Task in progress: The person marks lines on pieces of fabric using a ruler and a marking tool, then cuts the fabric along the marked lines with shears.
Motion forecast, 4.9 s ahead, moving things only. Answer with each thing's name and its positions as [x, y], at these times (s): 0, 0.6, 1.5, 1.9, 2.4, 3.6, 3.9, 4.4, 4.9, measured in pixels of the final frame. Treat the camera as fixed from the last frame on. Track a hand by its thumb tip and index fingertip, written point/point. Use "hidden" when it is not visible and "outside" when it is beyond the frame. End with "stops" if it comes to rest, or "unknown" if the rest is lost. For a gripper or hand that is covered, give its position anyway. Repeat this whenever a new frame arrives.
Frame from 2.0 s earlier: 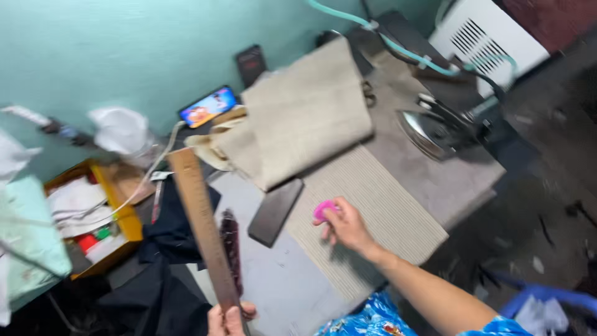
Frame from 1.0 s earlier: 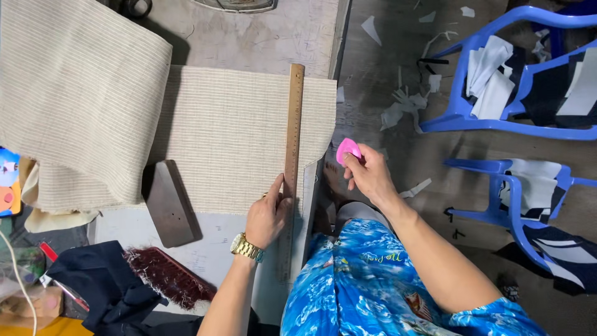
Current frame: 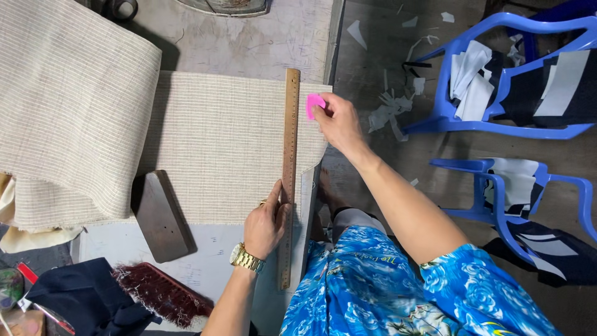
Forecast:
wooden ruler: [288, 179] [289, 177] [290, 177] [281, 187] [221, 238] [298, 225] [297, 274] [273, 308] [264, 335]
pink tailor's chalk: [315, 105] [310, 81] [303, 172] [314, 233] [303, 179] [293, 224] [311, 22] outside outside
left hand: [287, 207]/[280, 181] [287, 206]/[280, 181] [288, 206]/[281, 182] [279, 216]/[275, 199] [238, 271]/[234, 262] [298, 235]/[288, 236] [300, 278]/[286, 278] [279, 315]/[261, 314] [259, 334]/[246, 333]
right hand: [313, 110]/[314, 100] [309, 81]/[311, 70] [297, 179]/[298, 170] [317, 240]/[311, 233] [306, 180]/[307, 181] [296, 227]/[289, 222] [309, 40]/[306, 31] outside [191, 201]/[182, 202]

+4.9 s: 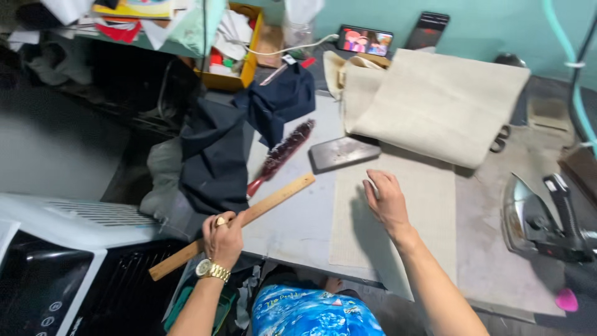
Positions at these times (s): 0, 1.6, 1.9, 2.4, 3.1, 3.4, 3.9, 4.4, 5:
wooden ruler: [235, 226] [269, 273] [269, 273] [269, 273] [269, 273] [246, 243] [228, 250] [396, 257] [430, 225]
pink tailor's chalk: [566, 300] [566, 300] [566, 300] [566, 300] [566, 300] [566, 300] [566, 300] [567, 303] [519, 297]
dark fabric panel with chalk lines: [215, 157] [292, 126] [448, 243] [513, 108] [357, 197] [359, 207] stops
left hand: [237, 222]/[242, 211] outside [490, 270]/[521, 210] outside [289, 202]/[283, 202] [242, 218]/[233, 211] [205, 255]/[201, 250] [339, 251]/[335, 250] [377, 235]/[373, 228]
right hand: [370, 184]/[371, 178] [445, 236]/[462, 240] [512, 234]/[485, 214] [545, 271]/[505, 249] [435, 228]/[453, 222] [442, 237]/[458, 229] [429, 229]/[443, 218] [553, 307]/[566, 303] [517, 294]/[512, 294]

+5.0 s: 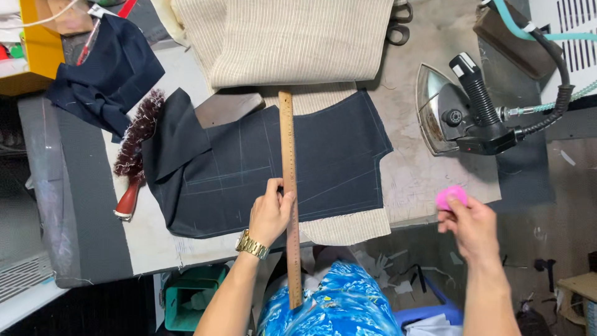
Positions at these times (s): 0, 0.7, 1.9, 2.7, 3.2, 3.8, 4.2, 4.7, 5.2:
wooden ruler: [290, 198] [289, 195] [187, 248] [161, 271] [158, 259] [85, 256] [85, 267] stops
pink tailor's chalk: [451, 198] [315, 134] [335, 210] [282, 205] [326, 221] [464, 189] stops
dark fabric panel with chalk lines: [271, 168] [271, 168] [271, 168] [271, 168] [271, 168] [271, 168] [271, 168] [257, 174] [251, 175]
left hand: [290, 195]/[286, 188] [291, 193]/[287, 184] [200, 241]/[208, 224] [189, 252]/[192, 240] [169, 252]/[165, 239] [94, 242]/[78, 238] [168, 219]/[154, 221] [153, 214]/[142, 218] [148, 220]/[138, 218]
right hand: [448, 197]/[445, 197] [314, 135]/[318, 128] [332, 216]/[332, 215] [283, 205]/[284, 201] [325, 224]/[325, 220] [464, 193]/[482, 190] [401, 196]/[411, 191] [391, 190]/[400, 185] [369, 178]/[377, 171]

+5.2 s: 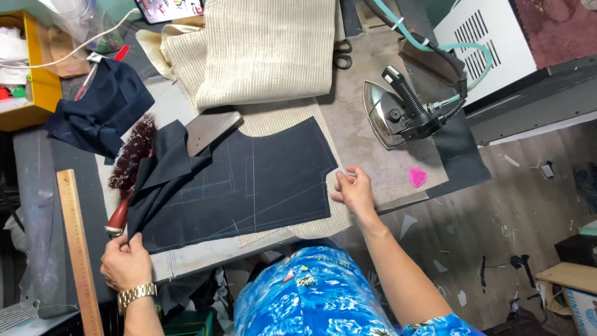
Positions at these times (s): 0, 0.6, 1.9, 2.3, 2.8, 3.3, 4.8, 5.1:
left hand: [138, 236]/[128, 236] [189, 216]/[181, 206] [189, 234]/[174, 218] [228, 243]/[221, 229] [227, 235]/[223, 235] [227, 237]/[223, 233] [202, 230]/[188, 217] [201, 232]/[187, 219]
right hand: [337, 171]/[344, 167] [323, 160]/[339, 151] [322, 202]/[335, 185] [316, 199]/[328, 189] [316, 205]/[330, 193] [320, 209]/[330, 196] [406, 123]/[409, 105] [394, 115]/[398, 76]

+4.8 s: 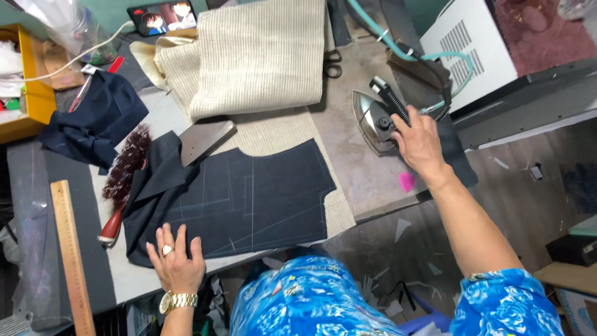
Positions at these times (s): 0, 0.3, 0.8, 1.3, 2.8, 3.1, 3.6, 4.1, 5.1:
steam iron: [390, 121] [388, 123] [302, 185] [260, 226] [381, 125] stops
left hand: [197, 239]/[183, 226] [196, 241]/[182, 229] [192, 241]/[180, 230] [187, 244]/[178, 232] [191, 233]/[186, 224] [199, 226]/[196, 216] [203, 223]/[197, 207] [210, 230]/[205, 211] [222, 241]/[224, 241]
right hand: [395, 131]/[397, 114] [383, 124]/[385, 86] [286, 171]/[295, 161] [241, 245]/[249, 226] [325, 174]/[334, 166] [320, 170]/[335, 161] [321, 168]/[339, 160] [320, 182]/[332, 174] [309, 217]/[327, 204]

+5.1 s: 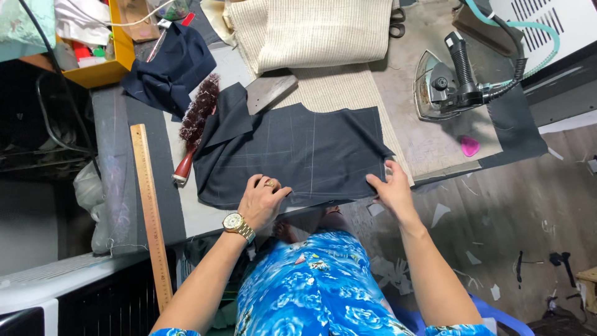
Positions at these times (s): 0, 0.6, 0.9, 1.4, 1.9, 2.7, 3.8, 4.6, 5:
left hand: [283, 192]/[285, 191] [281, 198]/[282, 199] [282, 200]/[285, 199] [295, 203]/[294, 197] [348, 152]/[352, 142] [367, 149]/[380, 136] [332, 143]/[337, 131] [311, 173]/[319, 162] [286, 212]/[284, 199]
right hand: [368, 175]/[385, 165] [371, 185]/[387, 170] [371, 188]/[387, 170] [370, 186]/[390, 171] [375, 186]/[391, 176] [377, 192]/[384, 181] [418, 153]/[421, 147] [379, 179]/[381, 174] [326, 205]/[325, 198]

